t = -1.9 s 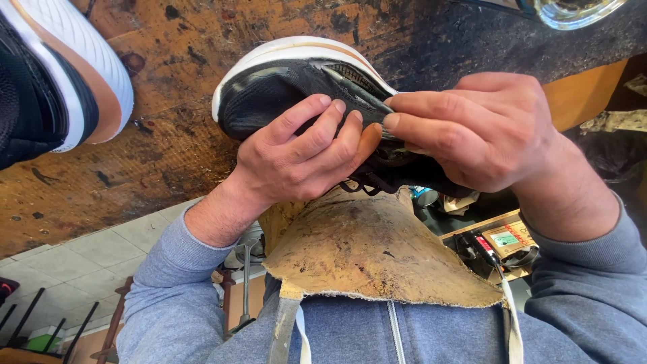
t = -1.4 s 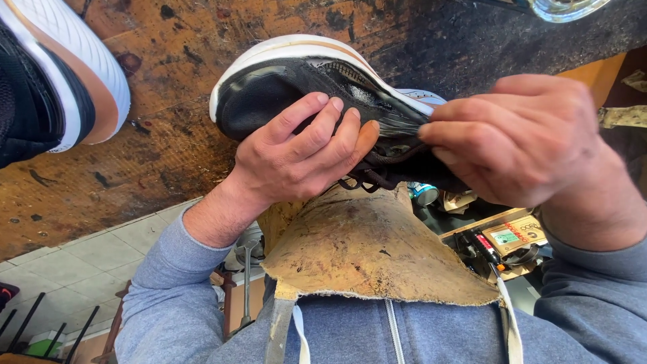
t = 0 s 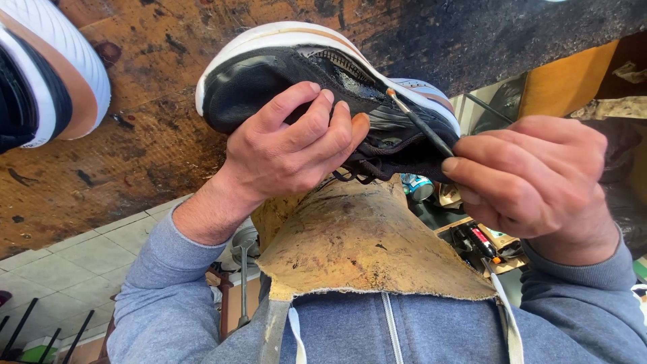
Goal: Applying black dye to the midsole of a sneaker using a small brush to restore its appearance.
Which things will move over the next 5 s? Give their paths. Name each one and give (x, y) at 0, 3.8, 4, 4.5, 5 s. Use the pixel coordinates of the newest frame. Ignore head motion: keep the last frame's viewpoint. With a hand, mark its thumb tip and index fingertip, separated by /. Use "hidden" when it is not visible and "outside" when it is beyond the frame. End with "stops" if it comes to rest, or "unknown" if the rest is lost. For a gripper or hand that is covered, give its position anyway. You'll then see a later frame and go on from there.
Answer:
black sneaker with white sole: (323, 89) (327, 88) (316, 87) (307, 85) (304, 84)
small dark-handled brush: (430, 133) (502, 178) (434, 147) (415, 113) (393, 113)
right hand: (462, 196)/(448, 160) (569, 238)/(542, 202) (469, 194)/(473, 185) (442, 157)/(439, 139) (408, 177)/(413, 141)

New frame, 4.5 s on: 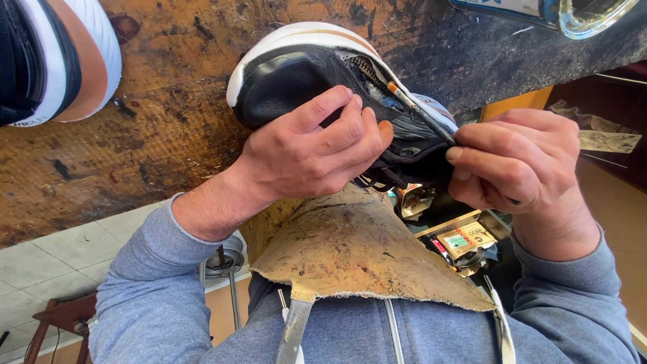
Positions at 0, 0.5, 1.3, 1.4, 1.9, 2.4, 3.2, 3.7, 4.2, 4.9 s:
black sneaker with white sole: (336, 89) (333, 88) (331, 85) (331, 85) (330, 84) (331, 86) (332, 85) (334, 87) (347, 101) (356, 110)
small dark-handled brush: (435, 125) (417, 123) (411, 117) (411, 116) (403, 110) (405, 115) (406, 119) (429, 134) outside outside
left hand: (375, 139)/(386, 121) (374, 139)/(384, 121) (375, 140)/(383, 120) (375, 141)/(384, 119) (374, 140)/(383, 119) (374, 143)/(384, 120) (373, 143)/(385, 120) (371, 144)/(383, 121) (376, 138)/(384, 121) (391, 135)/(392, 128)
right hand: (458, 167)/(455, 151) (429, 184)/(434, 150) (420, 177)/(424, 145) (419, 176)/(423, 147) (417, 167)/(417, 142) (416, 174)/(420, 146) (414, 171)/(415, 152) (449, 185)/(444, 168) outside outside/(636, 4)

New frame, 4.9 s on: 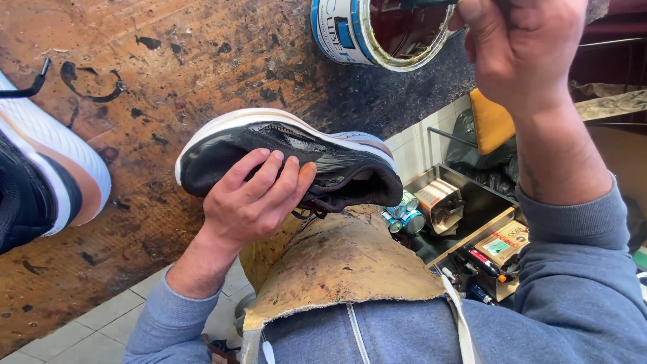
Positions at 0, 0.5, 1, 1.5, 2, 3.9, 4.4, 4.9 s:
small dark-handled brush: (445, 2) (513, 18) (587, 35) (539, 104) (494, 175) hidden hidden (480, 67)
left hand: (313, 170)/(309, 165) (311, 172)/(311, 165) (311, 171)/(308, 166) (311, 170)/(311, 164) (339, 171)/(320, 145) (49, 341)/(48, 334) (53, 335)/(35, 340) (113, 287)/(121, 262)
right hand: outside/(459, 26) outside/(576, 3) (626, 82)/(612, 52) (591, 132)/(577, 118) (538, 208)/(540, 201) unknown

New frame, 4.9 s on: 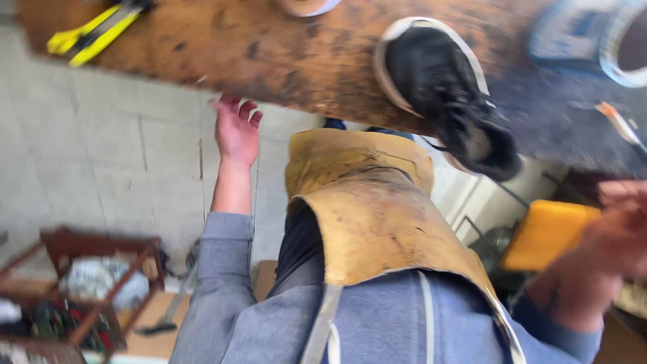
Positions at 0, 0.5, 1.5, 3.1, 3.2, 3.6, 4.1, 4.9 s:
black sneaker with white sole: (445, 93) (445, 93) (451, 87) (453, 86) (452, 87) (445, 78) (439, 75) (438, 74)
small dark-handled brush: (635, 142) outside outside hidden hidden (534, 133) (509, 108) (507, 97)
left hand: (214, 102)/(229, 92) (346, 159)/(346, 146) (477, 99)/(489, 97) (478, 99)/(485, 101) (476, 101)/(482, 101) (473, 98)/(475, 99) (473, 98)/(470, 98) (471, 97)/(468, 98)
right hand: (625, 200)/(615, 187) outside outside unknown

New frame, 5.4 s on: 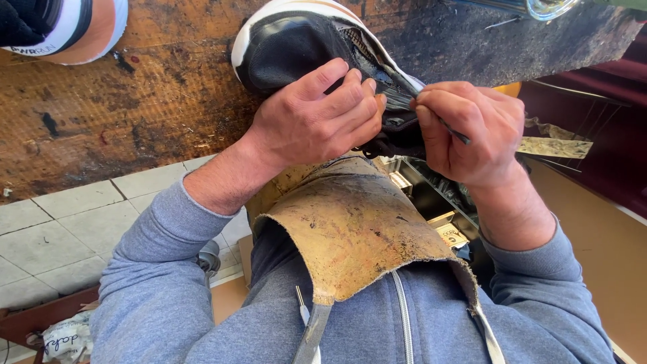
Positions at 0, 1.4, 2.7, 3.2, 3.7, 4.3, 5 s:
black sneaker with white sole: (329, 65) (335, 67) (370, 76) (366, 72) (355, 74) (341, 66) (341, 65)
small dark-handled brush: (414, 93) (426, 97) hidden hidden (518, 177) (440, 116) (450, 120)
left hand: (382, 103)/(375, 102) (383, 101)/(381, 99) (387, 104)/(395, 98) (392, 100)/(389, 98) (380, 105)/(384, 101) (377, 105)/(378, 100) (376, 104)/(377, 100)
right hand: (424, 104)/(424, 99) (441, 111)/(439, 107) unknown

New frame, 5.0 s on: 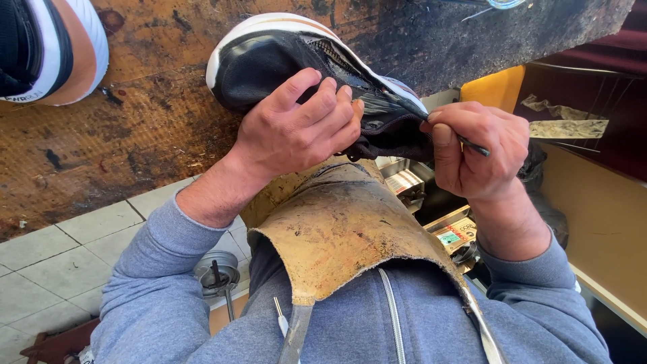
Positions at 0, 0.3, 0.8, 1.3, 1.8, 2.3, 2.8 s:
small dark-handled brush: (425, 115) (410, 106) (412, 113) (394, 96) (383, 83) (375, 76) (372, 77)
right hand: (443, 124)/(435, 119) (428, 120)/(420, 113) (426, 128)/(421, 120) (412, 108)/(404, 102) (400, 94)/(392, 89) (390, 92)/(383, 82) (388, 96)/(380, 85)

